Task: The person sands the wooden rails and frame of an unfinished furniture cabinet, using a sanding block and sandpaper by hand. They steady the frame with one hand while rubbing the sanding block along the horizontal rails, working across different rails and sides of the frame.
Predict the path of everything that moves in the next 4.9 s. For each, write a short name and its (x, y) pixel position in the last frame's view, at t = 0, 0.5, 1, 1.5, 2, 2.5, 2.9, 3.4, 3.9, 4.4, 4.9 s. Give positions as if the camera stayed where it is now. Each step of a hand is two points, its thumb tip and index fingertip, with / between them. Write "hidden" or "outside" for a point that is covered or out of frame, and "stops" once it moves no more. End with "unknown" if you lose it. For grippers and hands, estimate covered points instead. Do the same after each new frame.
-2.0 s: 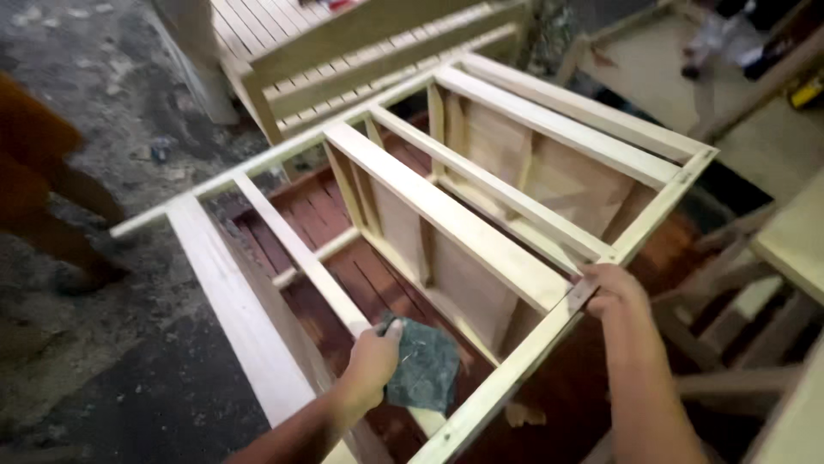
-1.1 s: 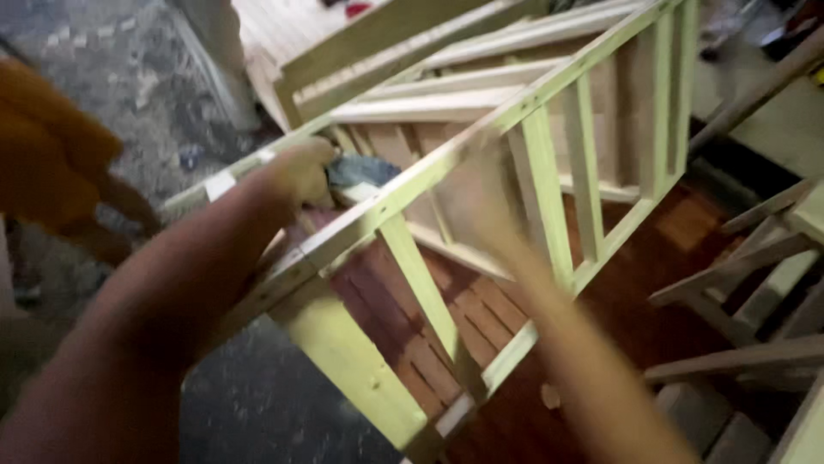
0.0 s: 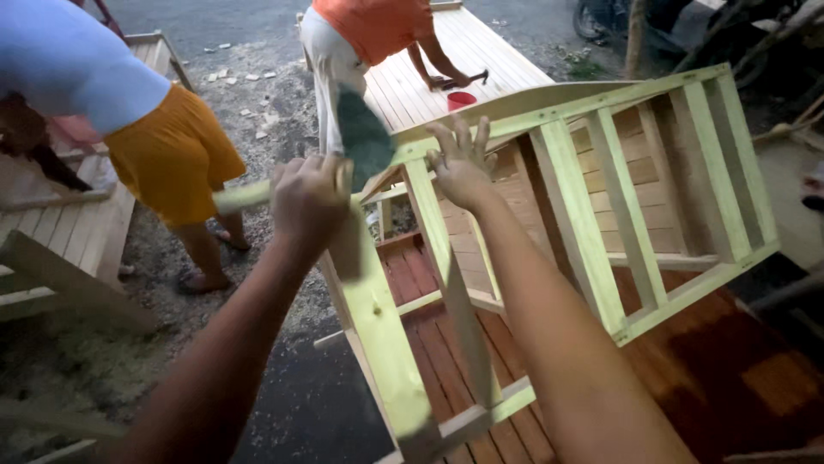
unfinished wooden shelf cabinet: (509, 238) (476, 195) (457, 170) (460, 179) (475, 199) (475, 228) (481, 230) (474, 232) (484, 229) (498, 236) (489, 239)
dark sandpaper with yellow backing: (363, 135) (332, 85) (313, 86) (314, 112) (304, 120) (305, 153) (319, 184) (307, 193) (313, 200) (334, 212) (353, 251)
left hand: (341, 161)/(333, 159) (321, 102)/(304, 103) (304, 95)/(287, 82) (305, 127)/(296, 127) (294, 135)/(290, 140) (294, 165)/(284, 176) (304, 197)/(292, 204) (301, 207)/(304, 210) (305, 213)/(307, 207) (326, 221)/(329, 235) (357, 284)/(376, 267)
right hand: (429, 158)/(429, 133) (505, 205)/(506, 226) (486, 209)/(510, 230) (496, 231)/(517, 249) (484, 263)/(496, 276) (474, 257)/(488, 273) (518, 235)/(552, 233) (534, 246)/(545, 252) (549, 232)/(584, 232) (572, 238)/(637, 235) (434, 270)/(454, 235)

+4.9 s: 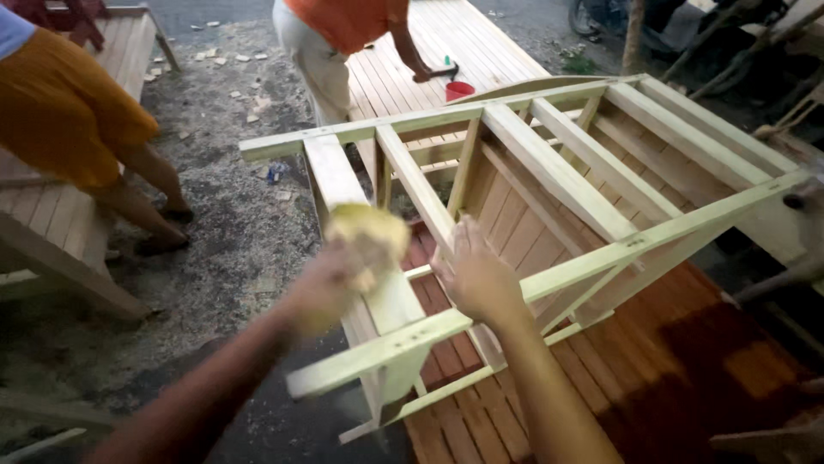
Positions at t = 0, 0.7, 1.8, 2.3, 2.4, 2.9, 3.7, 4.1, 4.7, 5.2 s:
unfinished wooden shelf cabinet: (502, 232) (494, 232) (502, 244) (511, 253) (510, 254) (498, 255) stops
dark sandpaper with yellow backing: (367, 241) (396, 247) (425, 261) (413, 232) (451, 299) (413, 225) (477, 349) (399, 203) (402, 203) (426, 245)
left hand: (370, 275)/(389, 258) (400, 275)/(414, 253) (434, 296)/(458, 283) (429, 267)/(452, 256) (454, 317)/(484, 312) (422, 248)/(433, 245) (468, 352)/(502, 357) (405, 233)/(434, 224) (408, 226)/(430, 226) (415, 261)/(435, 268)
right hand: (446, 262)/(465, 227) (484, 279)/(491, 243) (552, 326)/(582, 309) (555, 390)/(594, 393) (556, 391)/(594, 394) (551, 386)/(569, 382) (556, 381)/(569, 379) (559, 381)/(569, 383) (561, 386)/(567, 389) (558, 381)/(556, 385)

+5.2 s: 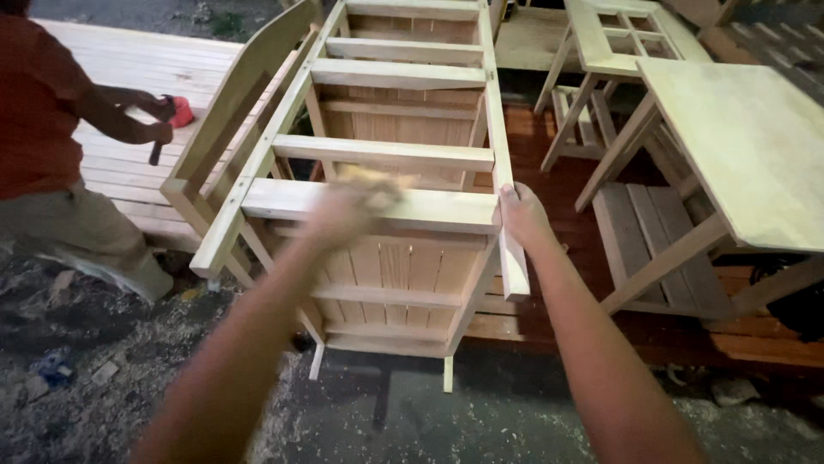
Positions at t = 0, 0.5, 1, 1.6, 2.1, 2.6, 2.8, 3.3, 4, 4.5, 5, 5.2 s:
dark sandpaper with yellow backing: (371, 188) (465, 204) (470, 207) (440, 204) (445, 199) (461, 199) (400, 199) (465, 209) (425, 203) (458, 212) (459, 210) (376, 201)
left hand: (378, 207)/(392, 198) (459, 208)/(473, 195) (456, 212)/(460, 211) (437, 208)/(449, 201) (437, 228)/(460, 212) (454, 235)/(457, 209) (406, 236)/(420, 204) (459, 252)/(469, 216) (419, 249)/(447, 218) (445, 256)/(484, 229) (448, 247)/(478, 232) (384, 235)/(411, 223)
right hand: (506, 186)/(501, 195) (502, 186)/(500, 186) (502, 187)/(502, 187) (501, 189)/(496, 193) (502, 190)/(498, 193) (505, 192)/(501, 200) (503, 195)/(501, 204) (506, 190)/(503, 197) (497, 199)/(497, 194) (495, 192)/(494, 192) (501, 192)/(497, 202) (492, 197)/(494, 193)

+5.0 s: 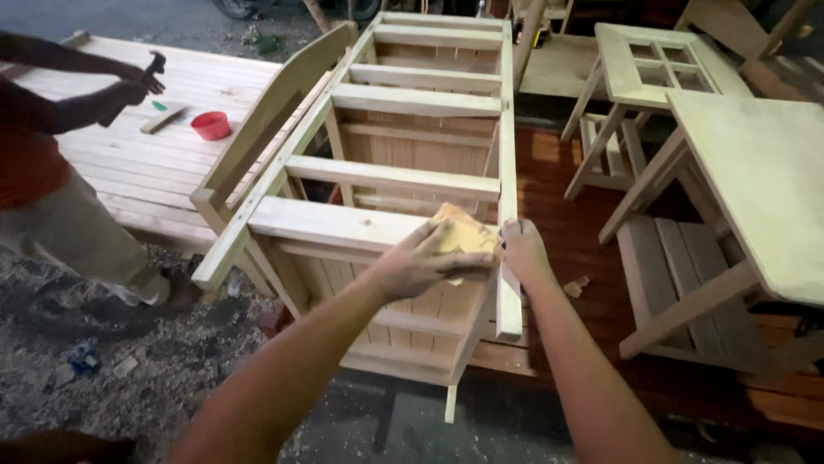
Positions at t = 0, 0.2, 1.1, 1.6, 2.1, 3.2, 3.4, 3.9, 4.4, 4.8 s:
dark sandpaper with yellow backing: (463, 241) (380, 228) (476, 244) (471, 243) (432, 241) (396, 216) (382, 216) (427, 225) (444, 229) (239, 195)
left hand: (450, 277)/(481, 265) (386, 262)/(413, 251) (465, 278)/(489, 276) (462, 277)/(484, 272) (430, 276)/(453, 262) (392, 242)/(395, 228) (367, 235)/(373, 222) (408, 254)/(419, 234) (458, 260)/(464, 232) (272, 190)/(276, 187)
right hand: (513, 223)/(509, 233) (504, 227)/(507, 223) (529, 224)/(527, 229) (526, 230)/(531, 225) (542, 224)/(538, 230) (530, 214)/(536, 224) (527, 214)/(533, 225) (521, 212)/(525, 224) (517, 209)/(525, 221) (514, 216)/(524, 210)

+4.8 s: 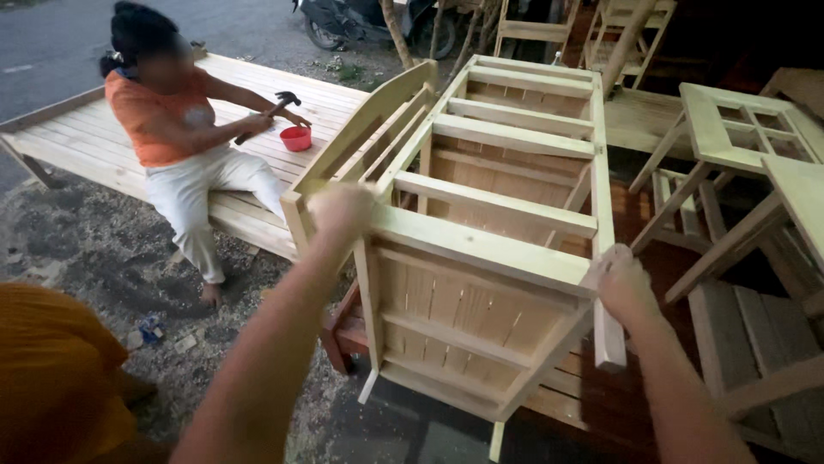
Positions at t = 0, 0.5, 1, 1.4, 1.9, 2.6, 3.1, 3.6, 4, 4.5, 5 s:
dark sandpaper with yellow backing: (342, 201) (442, 235) (510, 251) (464, 239) (456, 235) (469, 243) (436, 225) (429, 217) (427, 276) (454, 267) (547, 301)
left hand: (372, 201)/(374, 198) (447, 244)/(450, 239) (508, 264)/(517, 254) (476, 245)/(476, 242) (470, 243)/(459, 244) (471, 248)/(483, 244) (440, 255)/(447, 234) (436, 247)/(437, 223) (409, 306)/(411, 269) (452, 256)/(445, 242) (538, 276)/(531, 258)
right hand: (600, 258)/(609, 255) (450, 265)/(469, 244) (491, 286)/(532, 238) (485, 291)/(537, 228) (484, 292)/(553, 216) (490, 292)/(543, 225) (487, 286)/(530, 253) (479, 286)/(524, 252) (502, 289)/(522, 244) (500, 287)/(513, 243) (519, 237)/(498, 243)

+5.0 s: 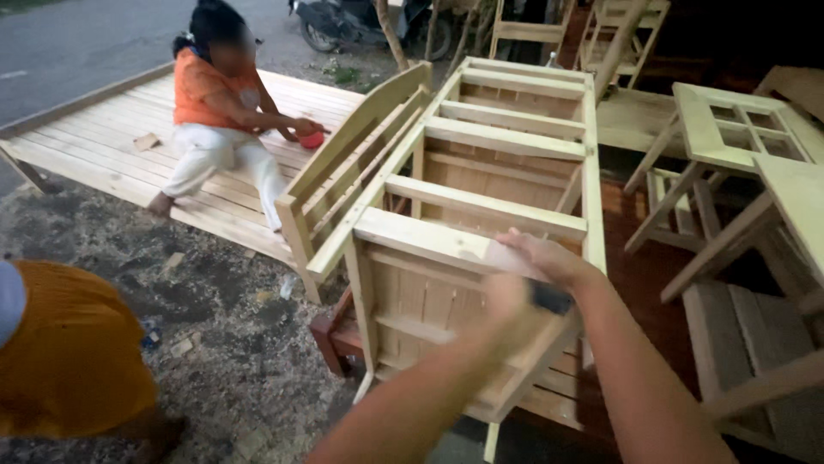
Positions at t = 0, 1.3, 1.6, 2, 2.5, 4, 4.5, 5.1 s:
dark sandpaper with yellow backing: (541, 296) (491, 279) (345, 235) (353, 241) (362, 250) (354, 272) (359, 314) (375, 285)
left hand: (532, 272)/(525, 255) (465, 255)/(468, 252) (357, 260)/(358, 245) (370, 261)/(373, 238) (365, 263)/(372, 235) (361, 264)/(360, 234) (351, 261)/(357, 283) (362, 247)/(366, 273)
right hand: (513, 235)/(493, 242) (507, 235)/(498, 237) (431, 264)/(456, 236) (398, 250)/(419, 218) stops

